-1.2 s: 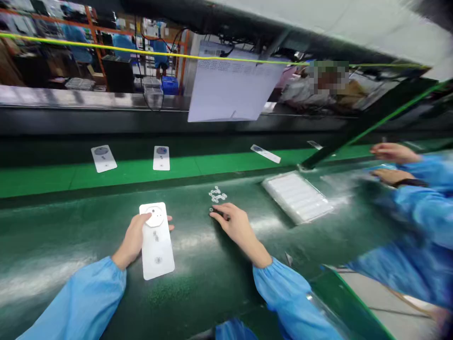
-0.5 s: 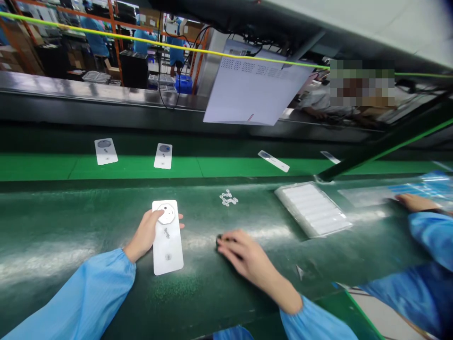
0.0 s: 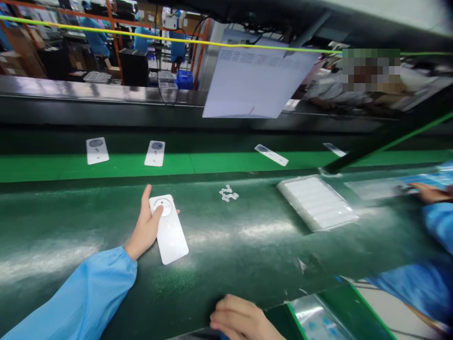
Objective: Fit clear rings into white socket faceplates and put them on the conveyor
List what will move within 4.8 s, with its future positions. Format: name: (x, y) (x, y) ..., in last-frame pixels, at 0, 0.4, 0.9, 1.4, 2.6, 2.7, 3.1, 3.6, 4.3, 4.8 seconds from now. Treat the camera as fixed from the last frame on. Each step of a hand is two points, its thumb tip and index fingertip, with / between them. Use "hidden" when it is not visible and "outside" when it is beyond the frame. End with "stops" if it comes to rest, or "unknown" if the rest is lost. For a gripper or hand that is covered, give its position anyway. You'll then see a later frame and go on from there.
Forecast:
white faceplate with round grey socket: (169, 230) (167, 235) (160, 237) (159, 238) (170, 146) (151, 147) stops
white faceplate with round grey socket: (155, 153) (155, 153) (155, 153) (155, 153) (155, 153) (103, 149) (135, 146) (166, 230) (168, 240) (169, 236)
small clear ring: (201, 223) (188, 215) (181, 222) (178, 221) hidden hidden hidden hidden hidden hidden
small blue protective film: hidden hidden hidden hidden hidden hidden (137, 139) (167, 209) (174, 217) (238, 213)
left hand: (165, 204)/(147, 187) (183, 224)/(182, 213) (183, 223)/(189, 217) (182, 227)/(179, 201) (121, 168)/(108, 157) (119, 162)/(99, 150) (140, 160)/(134, 156) (171, 209)/(166, 196) (171, 214)/(176, 204) (166, 211)/(170, 201)
right hand: (214, 321)/(206, 322) (187, 215)/(189, 220) (181, 220)/(184, 228) (176, 219)/(181, 226) (169, 159)/(169, 174) (154, 188)/(160, 203) (173, 195)/(166, 194) (172, 232)/(176, 244) (181, 221)/(172, 218) (242, 213)/(237, 218)

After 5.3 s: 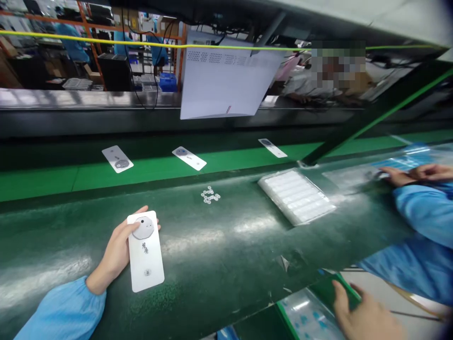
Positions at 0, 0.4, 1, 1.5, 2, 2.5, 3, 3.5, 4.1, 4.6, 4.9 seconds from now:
white faceplate with round grey socket: (146, 250) (144, 252) (135, 253) (132, 256) (136, 258) (134, 258) (133, 259) (135, 259) (136, 260) (141, 257) (141, 258)
small clear ring: hidden hidden (214, 198) (180, 213) (158, 226) (154, 234) stops
left hand: (144, 221)/(146, 208) (143, 220)/(144, 207) (138, 220)/(142, 208) (141, 223)/(143, 209) (155, 234)/(157, 222) (157, 238)/(156, 233) (158, 240)/(158, 234) (159, 241)/(157, 234) (156, 237)/(160, 235) (154, 242)/(150, 214) (155, 241)/(147, 209)
right hand: (333, 282)/(335, 291) (223, 199)/(221, 201) (215, 197)/(215, 200) (179, 209)/(184, 209) (155, 230)/(162, 233) (152, 237)/(154, 240) (151, 235)/(158, 242) (151, 237)/(158, 242) (151, 241)/(157, 241) (153, 234)/(160, 238) (152, 233)/(160, 238)

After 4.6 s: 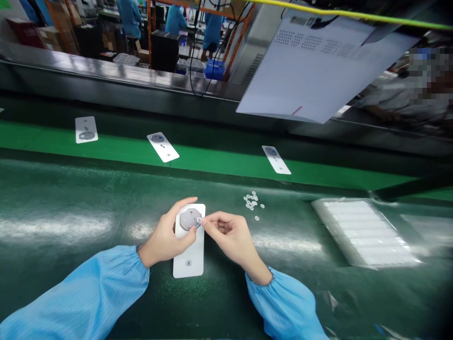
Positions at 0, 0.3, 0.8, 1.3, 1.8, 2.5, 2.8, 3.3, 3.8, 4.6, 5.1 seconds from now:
small clear ring: (200, 221) (198, 221) (198, 221) (198, 221) (196, 223) (195, 221) (196, 226) (197, 228) (196, 220) (198, 219) (191, 215)
left hand: (196, 230)/(195, 200) (197, 229)/(192, 195) (198, 233)/(180, 189) (200, 224)/(184, 192) (200, 224)/(190, 199) (200, 222)/(195, 205) (201, 227)/(199, 214) (200, 226)/(195, 227) (199, 219)/(196, 220) (198, 221)/(199, 209) (193, 216)/(197, 208)
right hand: (200, 222)/(201, 227) (198, 221)/(200, 227) (197, 221)/(205, 232) (198, 225)/(205, 222) (197, 227)/(196, 218) (195, 227)/(192, 219) (193, 229)/(195, 223) (195, 231)/(196, 226) (199, 223)/(197, 209) (201, 219)/(198, 220) (198, 226)/(192, 218)

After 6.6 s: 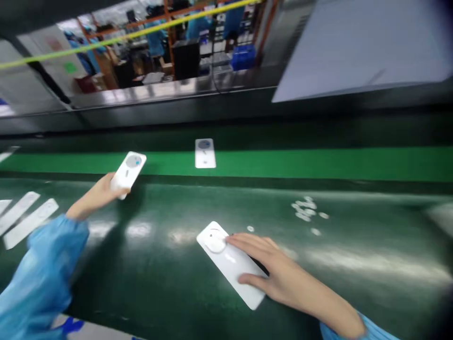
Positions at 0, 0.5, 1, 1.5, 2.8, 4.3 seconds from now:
white faceplate with round grey socket: (231, 263) (232, 265) (241, 273) (243, 279) (242, 280) (238, 283)
right hand: (238, 275)/(226, 242) (220, 276)/(227, 239) (242, 255)/(233, 240) (244, 255)/(235, 248) (244, 259)/(244, 264) (241, 260)/(245, 267)

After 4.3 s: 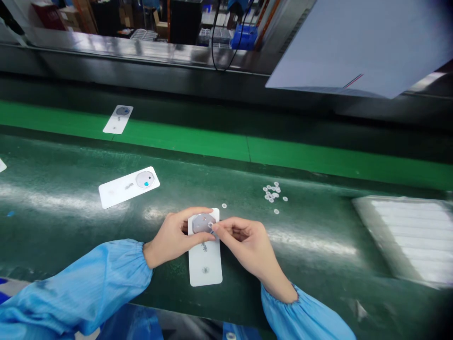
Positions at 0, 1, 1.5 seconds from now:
white faceplate with round grey socket: (205, 248) (197, 248) (186, 229)
left hand: (216, 240)/(214, 213) (212, 230)/(207, 212) (200, 207)/(193, 192)
right hand: (211, 229)/(212, 235) (210, 230)/(210, 231) (187, 233)/(196, 241)

